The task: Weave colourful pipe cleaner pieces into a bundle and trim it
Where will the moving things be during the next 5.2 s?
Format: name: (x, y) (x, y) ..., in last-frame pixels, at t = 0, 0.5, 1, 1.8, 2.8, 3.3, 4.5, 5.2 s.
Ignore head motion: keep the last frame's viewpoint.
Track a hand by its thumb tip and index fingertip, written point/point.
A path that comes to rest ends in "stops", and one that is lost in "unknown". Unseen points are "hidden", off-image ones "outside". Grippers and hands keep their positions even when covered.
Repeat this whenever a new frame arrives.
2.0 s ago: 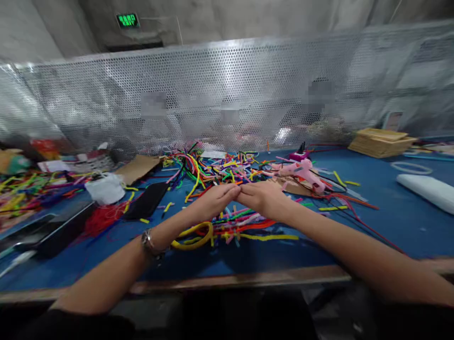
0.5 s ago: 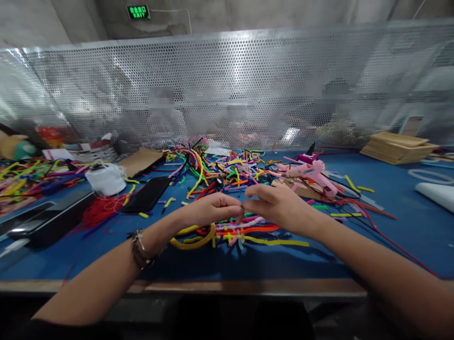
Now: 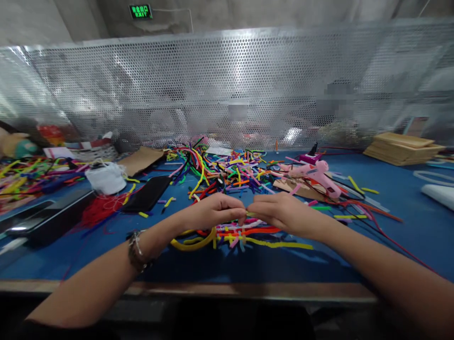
long pale yellow pipe cleaner: hidden (249, 210) (194, 183) (197, 183) (244, 214) (182, 175) (190, 176) (248, 211)
left hand: (247, 215)/(238, 229) (248, 212)/(240, 229) (241, 208)/(231, 218) (242, 214)/(232, 224) (244, 212)/(230, 223) (244, 214)/(236, 222) (243, 213)/(235, 222) (246, 213)/(232, 227)
right hand: (251, 216)/(258, 228) (263, 215)/(254, 215) (251, 210)/(252, 217) (248, 200)/(258, 223) (257, 215)/(248, 212) (251, 204)/(257, 221) (252, 203)/(261, 223) (254, 211)/(257, 223)

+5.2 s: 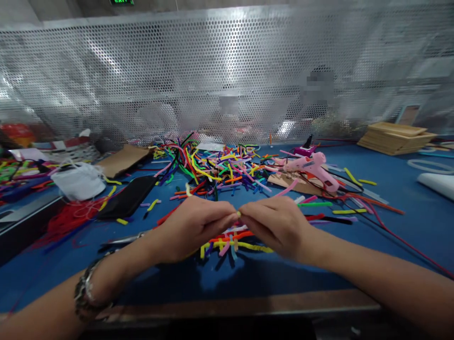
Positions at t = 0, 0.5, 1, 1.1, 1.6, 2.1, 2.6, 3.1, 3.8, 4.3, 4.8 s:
long pale yellow pipe cleaner: (238, 214) (238, 215) (185, 188) (179, 182) (193, 195) (179, 176) (236, 157) (235, 141) (177, 169) hidden hidden
left hand: (236, 217)/(220, 234) (236, 218)/(219, 235) (235, 219)/(224, 228) (234, 220)/(229, 224) (238, 226)/(224, 244) (236, 218)/(232, 213) (200, 170)/(203, 179) (175, 149)/(177, 164) (181, 178)/(181, 179) (184, 173)/(176, 175) (189, 180)/(189, 176)
right hand: (245, 214)/(249, 227) (250, 217)/(246, 217) (240, 218)/(259, 232) (239, 217)/(259, 230) (246, 222)/(245, 222) (243, 212)/(263, 233) (277, 152)/(285, 170) (296, 134)/(291, 147) (258, 182)/(252, 188) (263, 199)/(258, 205) (262, 201)/(260, 201)

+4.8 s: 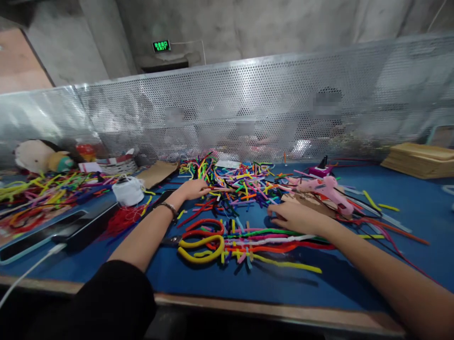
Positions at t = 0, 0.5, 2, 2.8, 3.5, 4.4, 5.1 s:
black pipe cleaner: hidden hidden hidden hidden hidden (230, 209) (210, 175)
left hand: (209, 194)/(209, 191) (231, 188)/(233, 184) (213, 178)/(214, 174) (203, 187)/(203, 184) (211, 208)/(212, 209) (222, 212)/(220, 216) (206, 172)/(195, 181)

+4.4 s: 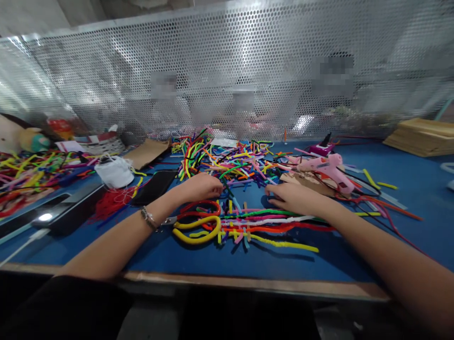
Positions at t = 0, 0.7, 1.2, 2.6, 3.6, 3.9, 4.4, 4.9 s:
short purple pipe cleaner piece: hidden hidden hidden (238, 171) (255, 229) (256, 232) (254, 227) (254, 226)
black pipe cleaner: (227, 190) (205, 153) hidden hidden hidden hidden hidden hidden
left hand: (219, 193)/(217, 197) (199, 150)/(188, 161) (201, 170)/(201, 167) (229, 195)/(232, 166) (234, 244)/(251, 234) (237, 255)/(253, 241) (249, 239)/(249, 214) (249, 237)/(248, 214)
right hand: (270, 200)/(272, 200) (270, 198)/(270, 197) (266, 189)/(264, 189) (234, 170)/(225, 162) (251, 218)/(249, 211) (251, 218)/(250, 212) (256, 240)/(246, 218) (259, 238)/(250, 220)

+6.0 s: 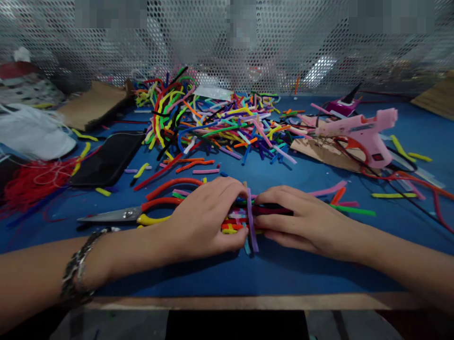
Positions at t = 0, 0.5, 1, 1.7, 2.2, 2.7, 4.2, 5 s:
short purple pipe cleaner piece: (251, 220) (250, 221) (248, 216) (253, 217) (248, 75) hidden hidden hidden
left hand: (244, 227)/(246, 200) (226, 264)/(257, 224) (206, 299)/(257, 233) (213, 285)/(263, 230) (213, 283)/(262, 237) (212, 279)/(262, 235) (214, 269)/(257, 236) (222, 279)/(262, 231)
right hand: (267, 234)/(252, 226) (267, 233)/(257, 229) (268, 233)/(255, 228) (265, 217)/(267, 218) (263, 71)/(260, 77) (248, 106)/(248, 103) (252, 204)/(254, 203) (254, 197)/(253, 195)

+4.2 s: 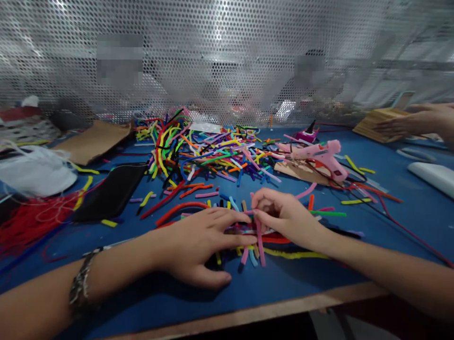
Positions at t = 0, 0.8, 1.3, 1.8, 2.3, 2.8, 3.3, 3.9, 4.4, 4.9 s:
short pink pipe cleaner piece: (259, 234) (258, 234) (257, 234) (265, 216) (259, 201) (260, 194) (278, 170) (272, 170) (272, 181) (255, 209)
left hand: (228, 283)/(260, 246) (236, 291)/(264, 241) (236, 285)/(260, 242) (235, 282)/(260, 242) (235, 281)/(260, 244) (236, 281)/(261, 246) (234, 279)/(260, 245) stops
right hand: (253, 218)/(254, 217) (253, 213)/(252, 211) (258, 219)/(249, 222) (272, 198)/(263, 205) (262, 194)/(264, 198) (262, 202)/(257, 210) (262, 208)/(260, 213) (261, 203)/(260, 210) (259, 212)/(262, 220) (257, 208)/(254, 217)

